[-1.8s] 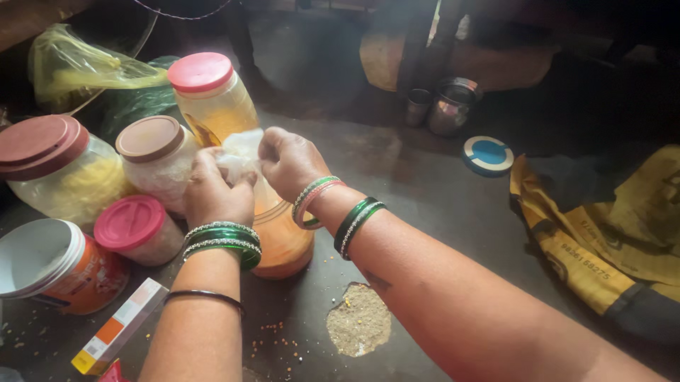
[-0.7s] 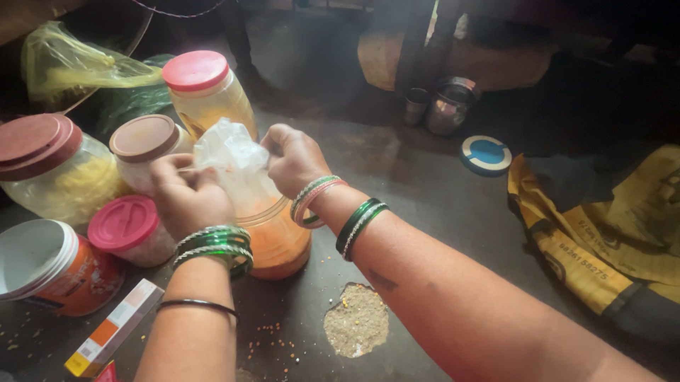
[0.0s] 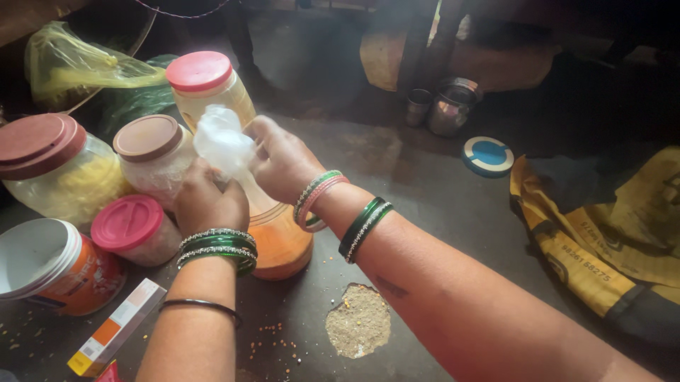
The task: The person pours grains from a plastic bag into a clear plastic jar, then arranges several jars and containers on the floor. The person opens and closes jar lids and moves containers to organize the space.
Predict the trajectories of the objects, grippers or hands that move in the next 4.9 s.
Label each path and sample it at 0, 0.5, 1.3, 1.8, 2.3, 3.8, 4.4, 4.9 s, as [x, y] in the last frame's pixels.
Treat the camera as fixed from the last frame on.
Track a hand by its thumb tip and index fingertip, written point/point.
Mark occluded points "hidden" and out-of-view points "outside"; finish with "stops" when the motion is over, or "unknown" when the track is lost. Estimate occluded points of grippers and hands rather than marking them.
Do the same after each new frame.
clear plastic bag: [224, 145] [219, 141] [216, 143] [203, 149] [208, 146] [214, 143] stops
left hand: [232, 178]/[218, 170] [222, 165]/[203, 160] [230, 171]/[212, 155] [223, 176]/[203, 171] [219, 181]/[190, 156] [234, 176]/[215, 167] [226, 165]/[213, 168] [226, 172]/[195, 149]
right hand: [250, 156]/[247, 137] [241, 144]/[249, 141] [246, 165]/[238, 138] [237, 169]/[240, 164] [230, 185]/[234, 163] [246, 168]/[243, 146] [247, 166]/[243, 153] [238, 174]/[240, 149]

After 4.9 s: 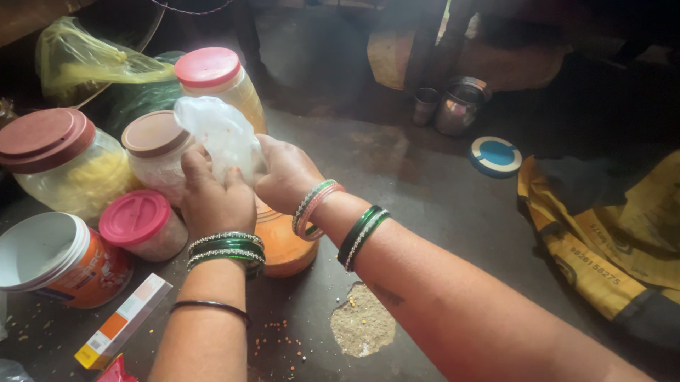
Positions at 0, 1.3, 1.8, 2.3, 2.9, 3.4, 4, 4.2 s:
clear plastic bag: [223, 136] [215, 134] [214, 134] [208, 134] [224, 131] [201, 133] [240, 91] [241, 96]
left hand: [235, 168]/[204, 144] [227, 159]/[215, 155] [226, 160]/[214, 157] [220, 158]/[215, 161] [234, 157]/[200, 142] [192, 146]/[198, 146] [251, 162]/[211, 141] [253, 164]/[239, 158]
right hand: [246, 169]/[249, 145] [235, 173]/[245, 142] [241, 176]/[235, 158] [248, 152]/[248, 146] [257, 153]/[254, 136] [245, 171]/[244, 148] [258, 130]/[256, 130] [256, 160]/[254, 138]

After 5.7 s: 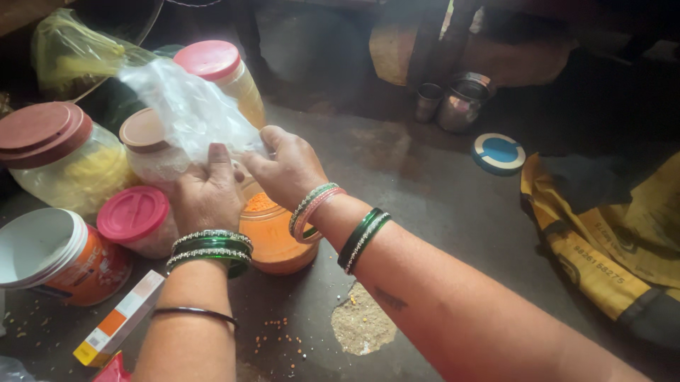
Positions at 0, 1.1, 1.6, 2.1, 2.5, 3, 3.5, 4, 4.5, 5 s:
clear plastic bag: [193, 109] [176, 136] [199, 129] [203, 131] [201, 130] [216, 129] [208, 127] [209, 129] [200, 134] [200, 142]
left hand: [222, 152]/[235, 178] [224, 165]/[231, 151] [225, 153]/[222, 145] [244, 168]/[230, 158] [236, 163]/[219, 152] [249, 173]/[217, 160] [246, 166]/[229, 169] [239, 166]/[232, 164] [238, 171]/[235, 163] [234, 175]/[224, 163]
right hand: [246, 156]/[258, 150] [238, 169]/[249, 145] [237, 183]/[247, 174] [248, 170]/[255, 149] [244, 175]/[249, 147] [252, 157]/[254, 141] [249, 160]/[256, 144] [256, 159]/[253, 150] [248, 163]/[255, 137] [241, 169]/[252, 156]

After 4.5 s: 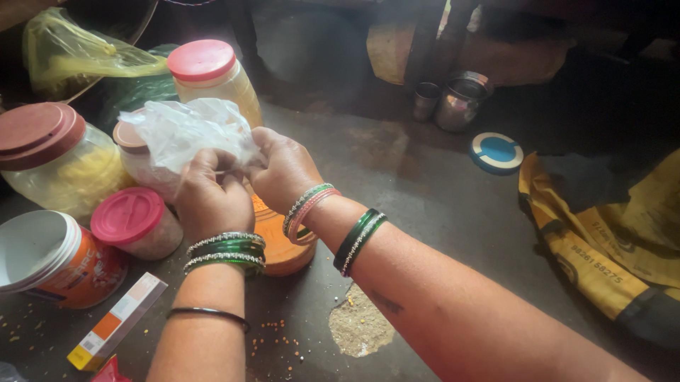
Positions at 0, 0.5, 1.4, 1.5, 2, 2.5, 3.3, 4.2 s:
clear plastic bag: [195, 134] [195, 142] [200, 146] [201, 141] [201, 141] [211, 133] [200, 137] [199, 138]
left hand: [234, 171]/[231, 163] [230, 175]/[220, 163] [243, 168]/[202, 153] [241, 171]/[206, 154] [220, 182]/[202, 156] [246, 164]/[203, 148] [238, 168]/[214, 153] [235, 171]/[191, 135]
right hand: [244, 162]/[251, 136] [237, 168]/[248, 156] [246, 165]/[253, 151] [245, 165]/[254, 153] [236, 178]/[245, 146] [247, 160]/[252, 144] [248, 160]/[250, 142] [254, 160]/[252, 130]

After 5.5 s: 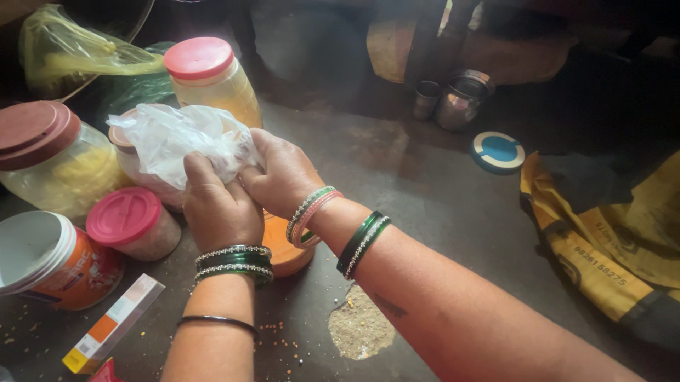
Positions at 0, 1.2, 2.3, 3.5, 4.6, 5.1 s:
clear plastic bag: [189, 140] [181, 140] [187, 161] [206, 142] [206, 121] [259, 134]
left hand: [230, 168]/[213, 156] [232, 166]/[205, 153] [103, 173]/[113, 173] [240, 153]/[223, 148] [158, 100]/[156, 92] [244, 149]/[237, 145]
right hand: [243, 166]/[239, 140] [240, 166]/[250, 132] [237, 185]/[239, 171] [241, 166]/[241, 150] [256, 191]/[253, 160] [246, 196]/[259, 190]

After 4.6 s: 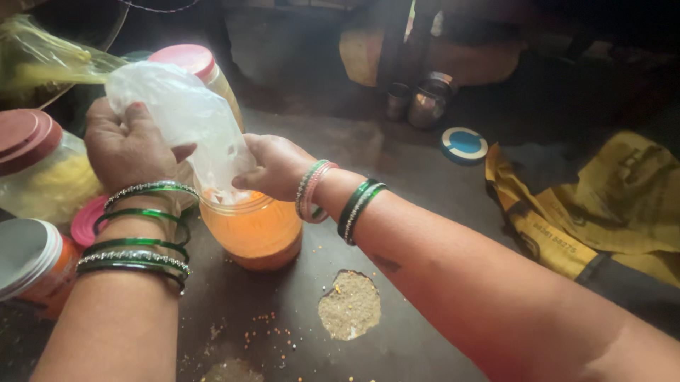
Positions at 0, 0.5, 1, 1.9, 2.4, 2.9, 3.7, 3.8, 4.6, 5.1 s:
clear plastic bag: [189, 119] [240, 131] [203, 128] [208, 119] [218, 132] [201, 139] [203, 124] [184, 128] [100, 132] [87, 167]
left hand: [143, 100]/[140, 93] [227, 145]/[219, 143] [214, 156]/[169, 120] [212, 143]/[206, 138] [218, 164]/[203, 155] [222, 165]/[197, 168] [189, 152]/[182, 139] [155, 153]/[149, 131] [4, 125]/[46, 119] outside/[24, 167]
right hand: [240, 184]/[235, 155] [230, 189]/[242, 184] [222, 182]/[228, 148] [226, 182]/[241, 175] [240, 182]/[240, 176] [219, 174]/[228, 153] [224, 174]/[230, 172] [227, 176]/[225, 168] [214, 174]/[215, 169] [219, 190]/[221, 177]

